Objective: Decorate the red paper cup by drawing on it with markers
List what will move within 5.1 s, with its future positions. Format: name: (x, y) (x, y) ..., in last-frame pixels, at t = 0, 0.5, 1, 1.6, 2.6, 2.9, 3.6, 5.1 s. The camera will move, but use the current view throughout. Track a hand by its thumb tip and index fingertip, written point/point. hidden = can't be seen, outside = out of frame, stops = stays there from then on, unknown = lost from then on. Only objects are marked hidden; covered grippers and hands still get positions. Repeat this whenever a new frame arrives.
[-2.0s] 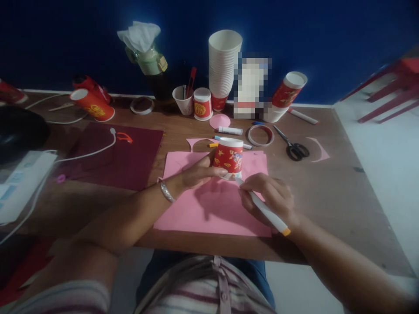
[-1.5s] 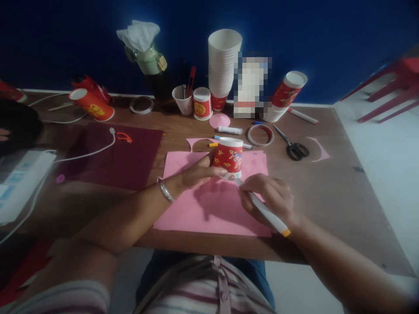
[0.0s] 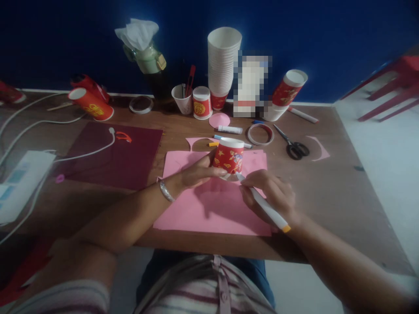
red patterned paper cup: (229, 159) (229, 157) (228, 157) (228, 156) (229, 152) (232, 151) (229, 159) (220, 158)
white marker with yellow end: (264, 205) (264, 205) (264, 206) (262, 207) (257, 180) (256, 179) (250, 186) (259, 205)
left hand: (229, 174)/(239, 159) (228, 171)/(234, 159) (228, 171)/(235, 157) (228, 170)/(236, 156) (226, 168)/(234, 151) (233, 179)/(235, 145) (223, 169)/(225, 164) (229, 150)/(226, 152)
right hand: (246, 182)/(242, 188) (244, 182)/(243, 190) (244, 182)/(242, 190) (242, 184)/(241, 191) (245, 170)/(244, 175) (247, 170)/(247, 176) (243, 177)/(241, 183) (240, 195)/(233, 180)

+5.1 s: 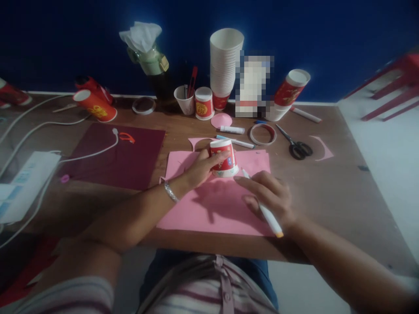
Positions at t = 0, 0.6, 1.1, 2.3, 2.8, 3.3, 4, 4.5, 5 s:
white marker with yellow end: (263, 205) (258, 203) (256, 201) (257, 201) (257, 205) (255, 203) (257, 206) (258, 203) (256, 201)
left hand: (232, 150)/(228, 152) (237, 155)/(230, 151) (240, 157)/(232, 153) (238, 154)/(231, 154) (239, 155)/(230, 155) (239, 154)/(230, 154) (237, 154)/(229, 153) (240, 154)/(232, 155) (240, 157)/(231, 157)
right hand: (244, 195)/(236, 180) (239, 187)/(240, 191) (238, 184)/(239, 188) (240, 183)/(239, 189) (239, 186)/(239, 193) (238, 185)/(236, 191) (239, 188)/(238, 194) (240, 185)/(240, 190) (240, 184)/(238, 189)

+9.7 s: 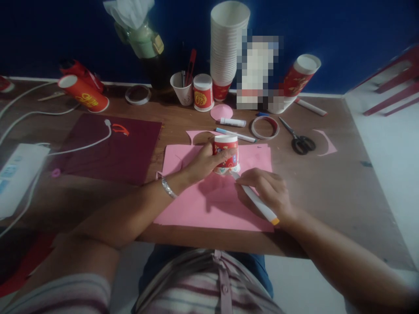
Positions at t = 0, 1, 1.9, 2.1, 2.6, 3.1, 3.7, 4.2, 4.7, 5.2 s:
left hand: (241, 151)/(232, 149) (232, 148)/(232, 146) stops

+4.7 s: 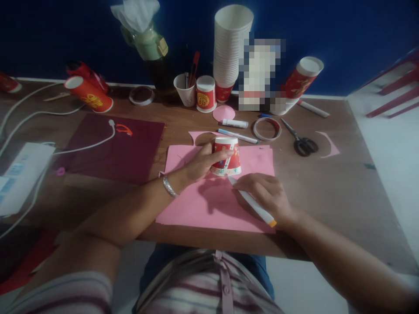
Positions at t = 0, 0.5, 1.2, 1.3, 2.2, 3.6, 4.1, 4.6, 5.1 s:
right hand: (240, 188)/(235, 192) (240, 184)/(238, 190) (239, 184)/(238, 189) (239, 183)/(236, 188) (239, 184)/(238, 188) (239, 182)/(236, 185) (240, 182)/(237, 184) (240, 182)/(238, 185) (239, 183)/(238, 187)

